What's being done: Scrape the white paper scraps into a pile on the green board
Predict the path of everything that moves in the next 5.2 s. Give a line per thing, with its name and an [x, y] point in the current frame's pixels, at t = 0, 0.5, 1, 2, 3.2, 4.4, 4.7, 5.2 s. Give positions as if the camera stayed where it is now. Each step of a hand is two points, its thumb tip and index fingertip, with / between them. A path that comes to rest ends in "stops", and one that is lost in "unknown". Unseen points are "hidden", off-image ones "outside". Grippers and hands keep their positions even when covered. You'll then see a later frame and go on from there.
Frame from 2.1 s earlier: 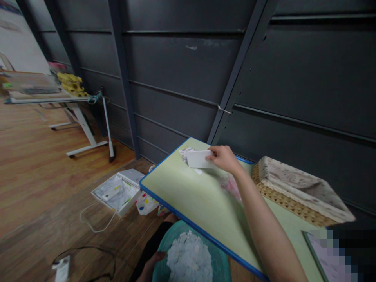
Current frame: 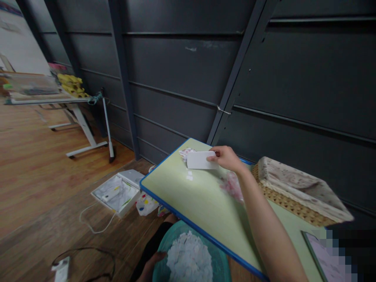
white plastic scraper: [201, 160] [205, 173] [199, 182] [216, 173] [202, 162] [202, 163] [203, 158] [203, 160]
teal basin of paper scraps: hidden hidden [172, 258] [175, 253] [185, 265] stops
small clump of white paper scraps: [190, 176] [191, 181] [190, 184] hidden hidden hidden hidden hidden
right hand: [210, 159]/[208, 158] [218, 172]/[220, 171] [210, 191]/[205, 187] [227, 178]/[227, 175] [210, 164]/[210, 159] [212, 164]/[212, 158] [212, 161]/[212, 157] [212, 161]/[212, 158]

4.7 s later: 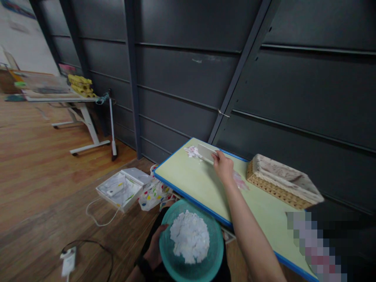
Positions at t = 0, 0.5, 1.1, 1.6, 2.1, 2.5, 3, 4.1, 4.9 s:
white plastic scraper: [206, 154] [206, 155] [208, 157] [211, 157] [209, 159] [211, 158] [211, 158] [212, 156] [199, 157]
right hand: [214, 156]/[214, 153] [214, 156]/[214, 154] [217, 157]/[218, 154] [220, 157]/[221, 155] [219, 157]/[219, 156] [220, 158]/[220, 156] [219, 159]/[220, 156] [220, 158]/[221, 156] [207, 159]/[206, 155]

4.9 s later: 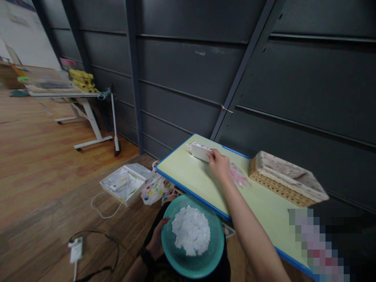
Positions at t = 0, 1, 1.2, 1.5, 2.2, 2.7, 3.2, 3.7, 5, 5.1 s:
teal basin of paper scraps: [193, 236] [193, 236] [193, 236] [193, 236] [192, 236] [192, 236] [192, 236] [193, 236] [180, 221] [180, 220]
left hand: [172, 219]/[179, 217] [172, 219]/[179, 218] [172, 219]/[179, 218] [172, 219]/[179, 218] [172, 220]/[178, 220] [172, 220]/[179, 218] [172, 220]/[179, 219] [171, 218]/[180, 217] [161, 206]/[164, 206] [160, 205]/[162, 205]
right hand: [209, 155]/[208, 151] [217, 155]/[216, 154] [217, 154]/[216, 154] [216, 154]/[215, 154] [215, 155]/[214, 154] [214, 155]/[214, 155] [215, 155]/[214, 155] [215, 155]/[214, 154] [210, 159]/[209, 161] [208, 160]/[208, 162]

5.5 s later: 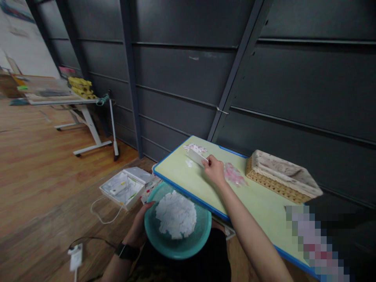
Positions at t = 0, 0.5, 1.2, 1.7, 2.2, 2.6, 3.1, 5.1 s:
white plastic scraper: [198, 158] [194, 166] [190, 174] [214, 155] [210, 162] [210, 162] [211, 162] [205, 152]
teal basin of paper scraps: [178, 221] [176, 217] [177, 217] [178, 219] [183, 228] [184, 230] [184, 230] hidden
small clump of white paper scraps: [189, 164] [186, 171] [181, 184] hidden hidden hidden hidden hidden
right hand: [205, 162]/[205, 165] [201, 168]/[207, 169] [197, 174]/[204, 171] [223, 154]/[224, 152] [219, 159]/[219, 157] [219, 161]/[218, 158] [220, 160]/[219, 157] [212, 155]/[213, 155]

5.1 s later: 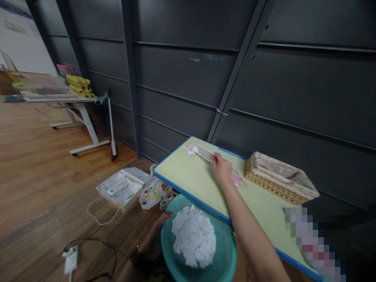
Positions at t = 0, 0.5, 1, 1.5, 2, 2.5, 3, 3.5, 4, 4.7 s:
white plastic scraper: [205, 154] [205, 155] [207, 157] [209, 156] [208, 157] [213, 155] [209, 162] [206, 166] [204, 170] [206, 173]
teal basin of paper scraps: hidden hidden [199, 243] [200, 244] [199, 243] [192, 237] [189, 234] [185, 230] stops
white paper scrap: hidden hidden hidden hidden [196, 161] [194, 165] [194, 166] [191, 173] [189, 181] hidden
right hand: [212, 157]/[213, 156] [213, 156]/[213, 155] [215, 157]/[215, 157] [218, 155]/[218, 155] [217, 156]/[217, 156] [223, 153]/[223, 154] [217, 158]/[218, 157] unknown

